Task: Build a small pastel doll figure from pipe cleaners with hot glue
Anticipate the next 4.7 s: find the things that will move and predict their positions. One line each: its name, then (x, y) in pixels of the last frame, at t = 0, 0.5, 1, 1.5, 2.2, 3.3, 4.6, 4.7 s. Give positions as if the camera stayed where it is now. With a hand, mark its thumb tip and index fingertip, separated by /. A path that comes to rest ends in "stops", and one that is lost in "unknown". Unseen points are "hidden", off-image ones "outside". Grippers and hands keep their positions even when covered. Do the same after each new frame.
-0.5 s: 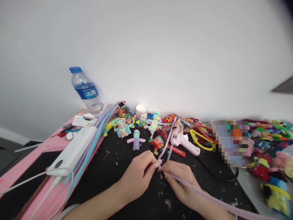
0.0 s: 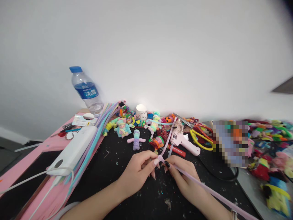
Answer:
light pink pipe cleaner with a coiled end: (161, 159) (160, 160) (160, 166) (166, 174) (164, 172) (161, 171) (160, 166) (162, 163)
left hand: (159, 159)/(162, 165) (157, 160)/(159, 166) (158, 166)/(163, 175) (162, 175)/(170, 182) (164, 173)/(164, 178) (160, 173)/(162, 172) (160, 163)/(157, 165) (159, 162)/(160, 163)
right hand: (169, 165)/(165, 171) (166, 168)/(161, 172) (166, 176)/(167, 185) (165, 165)/(165, 169) (165, 163)/(167, 169) (163, 164)/(167, 172) (166, 167)/(166, 176) (168, 164)/(167, 172)

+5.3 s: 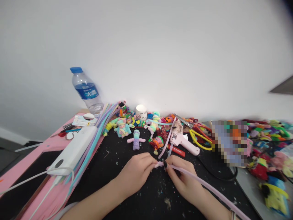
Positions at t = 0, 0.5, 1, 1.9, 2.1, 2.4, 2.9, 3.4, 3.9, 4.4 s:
light pink pipe cleaner with a coiled end: (160, 164) (160, 161) (159, 161) (157, 162) (157, 164) (162, 175) (163, 171) (163, 176) (164, 175) (166, 176)
left hand: (156, 163)/(159, 169) (158, 159)/(156, 170) (158, 157)/(156, 166) (159, 157)/(157, 169) (160, 159)/(156, 171) (164, 170)/(159, 181) (164, 164)/(162, 185) (166, 175)/(163, 187) (166, 177)/(165, 182) (164, 174)/(167, 187)
right hand: (167, 165)/(166, 172) (168, 171)/(165, 176) (167, 173)/(166, 181) (165, 171)/(160, 177) (164, 171)/(163, 179) (164, 171)/(168, 186) (167, 163)/(170, 178) (164, 167)/(168, 181) (169, 166)/(169, 176) (169, 165)/(169, 176)

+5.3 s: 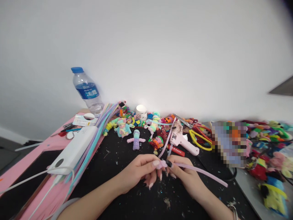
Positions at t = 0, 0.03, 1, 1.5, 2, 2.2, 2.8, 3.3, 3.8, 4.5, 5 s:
left hand: (160, 161)/(163, 173) (159, 159)/(163, 172) (163, 164)/(160, 168) (164, 168)/(160, 170) (164, 170)/(161, 163) (164, 175)/(159, 165) (164, 171)/(159, 169) (165, 172)/(161, 166) (162, 162)/(159, 164) (158, 155)/(160, 160) (161, 160)/(162, 165)
right hand: (167, 162)/(168, 176) (168, 162)/(169, 175) (168, 159)/(170, 173) (166, 162)/(170, 176) (168, 163)/(172, 177) (167, 165)/(174, 181) (163, 167)/(169, 182) (166, 164)/(172, 178) (164, 166)/(170, 178) (167, 164)/(167, 175) (166, 164)/(166, 173)

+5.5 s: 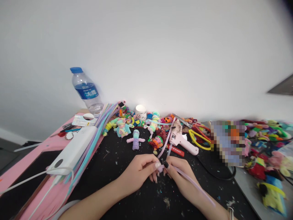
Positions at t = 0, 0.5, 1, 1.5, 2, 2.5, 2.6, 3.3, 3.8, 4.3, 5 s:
light pink pipe cleaner with a coiled end: (160, 168) (163, 172) (166, 177) (162, 168) (157, 161) (163, 175) (164, 178) (162, 165) (160, 164) (159, 162) (163, 176)
left hand: (161, 164)/(163, 173) (164, 169)/(165, 178) (166, 174)/(165, 180) (163, 166)/(159, 173) (157, 159)/(155, 167) (159, 175)/(159, 181) (160, 178)/(160, 185) (160, 163)/(156, 168) (160, 161)/(157, 167) (158, 158)/(155, 164) (161, 175)/(164, 182)
right hand: (165, 164)/(169, 177) (166, 163)/(171, 178) (168, 164)/(177, 181) (163, 163)/(169, 179) (161, 172)/(170, 183) (167, 164)/(173, 179) (164, 165)/(171, 180) (165, 158)/(169, 165) (165, 161)/(170, 171) (162, 164)/(166, 175) (165, 168)/(166, 179)

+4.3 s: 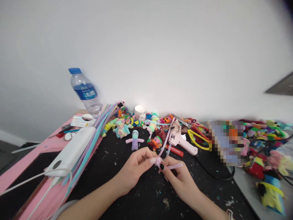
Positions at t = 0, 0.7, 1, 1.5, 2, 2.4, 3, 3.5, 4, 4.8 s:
light pink pipe cleaner with a coiled end: (158, 162) (162, 177) (164, 178) (158, 160) (157, 161) (161, 173) (157, 163) (159, 162) (158, 164) (159, 169)
left hand: (156, 158)/(154, 164) (160, 176)/(163, 183) (162, 176)/(164, 183) (155, 158)/(154, 165) (156, 162)/(157, 166) (158, 172)/(161, 177) (163, 169)/(157, 161) (160, 166)/(159, 162) (157, 161)/(156, 165) (164, 168)/(156, 164)
right hand: (161, 164)/(165, 175) (164, 168)/(164, 180) (162, 163)/(165, 169) (159, 163)/(161, 175) (162, 171)/(161, 177) (164, 163)/(165, 172) (165, 165)/(166, 174) (164, 160)/(166, 173) (164, 162)/(165, 173) (164, 171)/(164, 178)

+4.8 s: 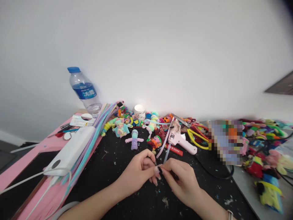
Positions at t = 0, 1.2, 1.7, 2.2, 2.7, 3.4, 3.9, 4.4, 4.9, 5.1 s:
light pink pipe cleaner with a coiled end: (158, 168) (159, 161) (162, 168) (160, 162) (159, 164) (159, 166) (159, 178) (159, 175) (158, 165) (159, 165)
left hand: (163, 167)/(155, 163) (159, 160)/(159, 159) (161, 167)/(160, 166) (160, 163)/(160, 165) (160, 161)/(161, 161) (161, 165)/(158, 163) (163, 172)/(162, 168) (162, 164)/(161, 169) (165, 170)/(158, 166) (164, 172)/(159, 169)
right hand: (163, 170)/(164, 177) (166, 163)/(169, 174) (164, 163)/(166, 175) (164, 160)/(165, 167) (164, 162)/(164, 171) (165, 166)/(166, 176) (160, 170)/(165, 174) (162, 171)/(159, 180) (160, 163)/(162, 175) (163, 161)/(163, 174)

